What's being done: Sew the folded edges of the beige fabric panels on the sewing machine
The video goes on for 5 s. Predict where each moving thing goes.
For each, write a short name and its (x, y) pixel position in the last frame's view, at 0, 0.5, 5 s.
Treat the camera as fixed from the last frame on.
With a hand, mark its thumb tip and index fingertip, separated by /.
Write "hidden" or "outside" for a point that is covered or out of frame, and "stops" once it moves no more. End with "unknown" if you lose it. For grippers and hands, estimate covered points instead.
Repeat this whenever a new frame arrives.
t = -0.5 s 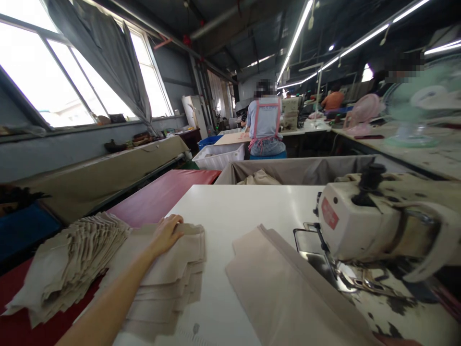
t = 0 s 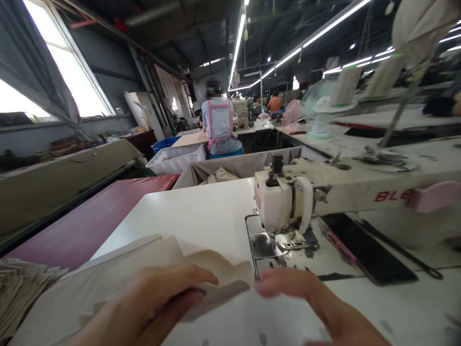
beige fabric panel: (205, 288) (247, 312) (255, 272)
left hand: (195, 292)/(207, 286) (246, 314)/(242, 297) unknown

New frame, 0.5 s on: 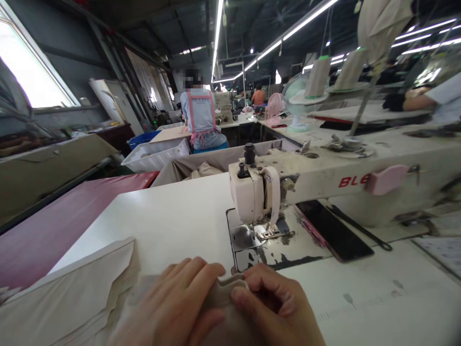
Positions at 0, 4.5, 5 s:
beige fabric panel: (216, 312) (232, 267) (231, 264)
right hand: (237, 295)/(246, 315) (266, 245)/(257, 250) (259, 242)/(251, 245)

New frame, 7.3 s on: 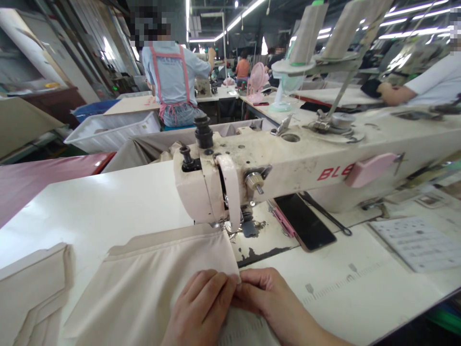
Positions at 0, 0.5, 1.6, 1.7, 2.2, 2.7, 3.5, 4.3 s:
beige fabric panel: (157, 284) (156, 284) (149, 277) (150, 268) (153, 238) (166, 247) (190, 265) (200, 284)
left hand: (228, 296)/(238, 282) (233, 288)/(238, 283) (211, 247)/(222, 239) unknown
right hand: (228, 287)/(225, 304) (240, 300)/(231, 293) (232, 281)/(225, 285) (231, 273)/(223, 277) (232, 251)/(219, 244) (238, 255)/(221, 239) (234, 261)/(225, 257) (226, 284)/(223, 253)

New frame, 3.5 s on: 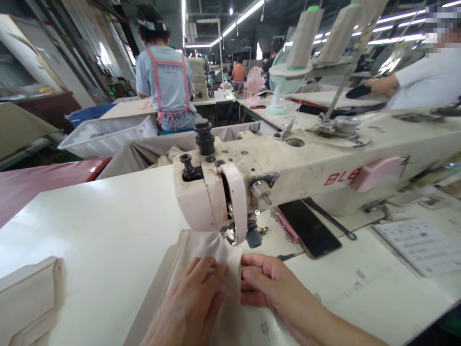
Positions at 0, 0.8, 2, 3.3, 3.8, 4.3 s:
beige fabric panel: (191, 279) (201, 299) (185, 273) hidden hidden (192, 251)
left hand: (216, 287)/(230, 269) (222, 248)/(223, 256) (216, 327)/(225, 314) unknown
right hand: (237, 273)/(227, 269) (230, 298)/(225, 263) unknown

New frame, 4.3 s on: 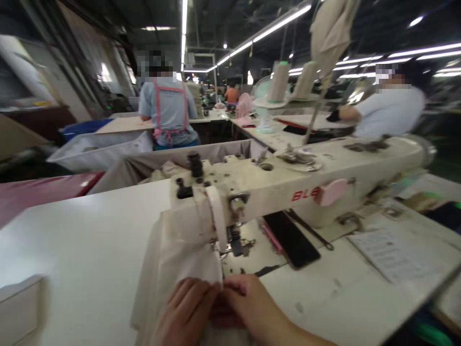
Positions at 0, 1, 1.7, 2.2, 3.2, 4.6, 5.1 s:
beige fabric panel: (181, 264) (174, 272) (168, 260) (168, 237) (149, 302) (140, 304) (143, 301)
left hand: (211, 315)/(215, 298) (211, 304)/(221, 300) (199, 308)/(217, 286) (201, 266)/(208, 262) outside/(217, 299) (211, 261)/(205, 275) (205, 257)/(210, 260)
right hand: (207, 284)/(205, 296) (230, 303)/(221, 289) (230, 298)/(213, 284) (231, 294)/(215, 273) (225, 345)/(208, 317) (222, 306)/(211, 276) (226, 292)/(208, 266)

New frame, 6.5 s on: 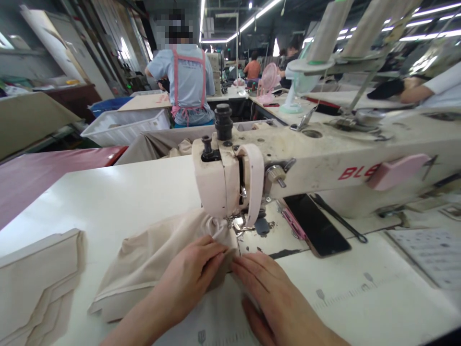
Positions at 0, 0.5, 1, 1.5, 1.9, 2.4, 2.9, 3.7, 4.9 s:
beige fabric panel: (158, 261) (160, 264) (163, 237) (160, 240) (163, 240) (164, 238) (161, 241) stops
left hand: (223, 255)/(230, 264) (236, 275)/(241, 262) (228, 241)/(235, 237) (228, 239)/(231, 244) (227, 237)/(232, 241) (230, 234)/(232, 241) (232, 235)/(236, 237) (233, 236)/(235, 238) (225, 234)/(231, 238)
right hand: (254, 301)/(229, 272) (253, 300)/(229, 272) (251, 272)/(225, 242) (254, 268)/(232, 249) (254, 269)/(233, 249) (255, 267)/(233, 248) (256, 265)/(234, 246) (258, 259)/(235, 245) (256, 256)/(234, 243)

